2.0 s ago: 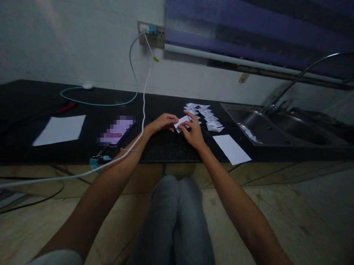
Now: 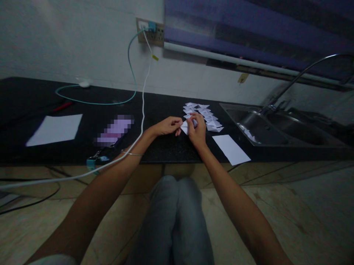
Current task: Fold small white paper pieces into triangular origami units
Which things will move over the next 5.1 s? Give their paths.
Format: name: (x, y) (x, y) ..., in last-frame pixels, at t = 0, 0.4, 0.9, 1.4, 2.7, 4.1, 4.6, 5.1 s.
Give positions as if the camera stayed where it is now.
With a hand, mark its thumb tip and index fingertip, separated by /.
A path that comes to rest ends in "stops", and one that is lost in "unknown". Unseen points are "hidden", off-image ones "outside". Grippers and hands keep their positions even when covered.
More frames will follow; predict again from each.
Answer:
small white folded paper: (186, 126) (186, 126) (187, 126) (184, 125) (186, 121) (186, 122) (181, 119) (181, 122)
left hand: (188, 124)/(180, 130) (188, 122)/(182, 129) (188, 124)/(181, 131) (186, 121)/(180, 126) (185, 123)/(180, 130) (185, 128)/(179, 131) (179, 110)/(181, 121) (179, 119)/(176, 120)
right hand: (189, 119)/(189, 121) (191, 118)/(191, 122) (191, 118)/(191, 122) (187, 119)/(188, 121) (185, 121)/(189, 122) (189, 117)/(189, 125) (184, 121)/(182, 126) (186, 126)/(180, 120)

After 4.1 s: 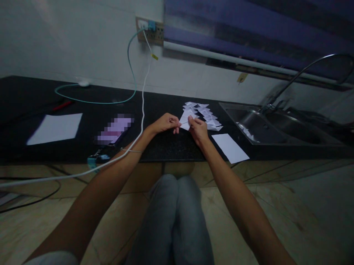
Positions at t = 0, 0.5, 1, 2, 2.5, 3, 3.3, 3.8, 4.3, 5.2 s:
small white folded paper: (185, 121) (181, 118) (181, 122) (179, 127) (179, 130) (178, 131) (178, 132) (182, 133) stops
left hand: (185, 127)/(178, 130) (178, 109)/(180, 120) (179, 118)/(176, 119) (178, 122)/(178, 123) (176, 126)/(179, 126) (178, 127)/(177, 128) (179, 127)/(180, 129) (182, 125)/(182, 128) (187, 127)/(180, 134) (188, 125)/(179, 131)
right hand: (188, 116)/(189, 124) (184, 120)/(181, 125) (186, 125)/(179, 119) (182, 126)/(179, 124) (183, 135)/(174, 133) (183, 136)/(174, 134) (181, 136)/(174, 135) (183, 128)/(182, 131) (185, 127)/(186, 129) (184, 129)/(184, 131)

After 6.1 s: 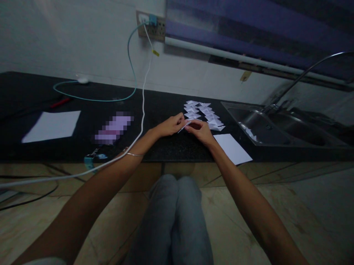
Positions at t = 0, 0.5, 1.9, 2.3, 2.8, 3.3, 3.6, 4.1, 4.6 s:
small white folded paper: (185, 126) (183, 128) (185, 125) (186, 125) (183, 121) (184, 133) (186, 123) (185, 121) (182, 120)
left hand: (188, 122)/(183, 125) (187, 124)/(183, 129) (188, 127)/(186, 123) (187, 130)/(185, 125) (187, 126)/(184, 126) (189, 128)/(183, 133) (187, 118)/(182, 126) (185, 124)/(182, 128) (183, 124)/(178, 127)
right hand: (185, 128)/(184, 124) (185, 126)/(185, 131) (191, 120)/(193, 125) (191, 121)/(191, 125) (188, 124)/(189, 121) (187, 125)/(187, 123) (191, 121)/(191, 119) (190, 121)/(188, 118) (186, 126)/(185, 118)

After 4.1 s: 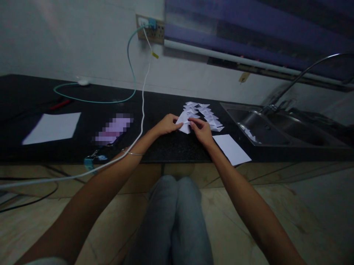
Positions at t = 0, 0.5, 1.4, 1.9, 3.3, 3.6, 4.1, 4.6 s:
small white folded paper: (184, 122) (182, 121) (184, 118) (182, 115) (185, 121) (186, 118) stops
left hand: (184, 125)/(181, 129) (182, 125)/(177, 128) (186, 122)/(181, 126) (182, 117)/(176, 122) (184, 112)/(181, 121) (184, 113)/(182, 120) (183, 112)/(184, 115) (184, 112)/(184, 116)
right hand: (189, 122)/(187, 119) (185, 127)/(184, 119) (185, 128)/(180, 120) (185, 126)/(185, 115) (186, 126)/(186, 132) (190, 121)/(190, 127) (194, 119)/(191, 120) (195, 119)/(192, 119)

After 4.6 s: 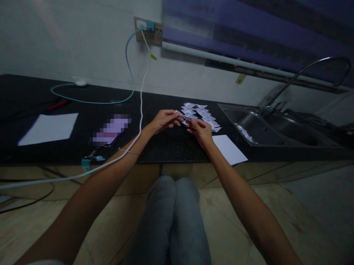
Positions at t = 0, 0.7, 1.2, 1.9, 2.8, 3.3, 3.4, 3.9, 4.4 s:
small white folded paper: (185, 118) (185, 116) (186, 117) (186, 116) (183, 118) (181, 119) (181, 119) (181, 122) (179, 123)
left hand: (182, 113)/(182, 117) (182, 114)/(181, 119) (183, 117)/(184, 110) (182, 114)/(179, 120) (183, 112)/(184, 127) (180, 108)/(183, 126) (180, 109)/(182, 125) (179, 124)/(179, 125) (178, 126)/(179, 126)
right hand: (192, 120)/(190, 120) (192, 119)/(191, 120) (193, 120)/(193, 122) (192, 119)/(194, 120) (188, 122)/(190, 122) (187, 124)/(188, 121) (187, 124)/(188, 122) (190, 123)/(187, 123) (187, 129)/(186, 127)

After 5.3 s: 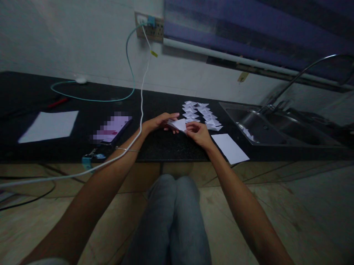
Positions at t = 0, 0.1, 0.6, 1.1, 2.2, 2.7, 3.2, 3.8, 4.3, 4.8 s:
small white folded paper: (179, 124) (179, 124) (179, 120) (177, 116) (179, 120) (178, 131) (177, 132) (177, 137) (180, 130) (182, 129)
left hand: (180, 116)/(179, 129) (180, 116)/(181, 126) (185, 128)/(180, 130) (185, 123)/(180, 123) (177, 119)/(179, 115) (181, 129)/(182, 131) unknown
right hand: (184, 132)/(185, 128) (185, 131)/(186, 126) (188, 123)/(191, 125) (188, 123)/(186, 123) (189, 122)/(185, 123) (185, 125)/(185, 130) (184, 125)/(185, 130) (183, 129)/(185, 133) (189, 124)/(190, 125) (188, 123)/(186, 124)

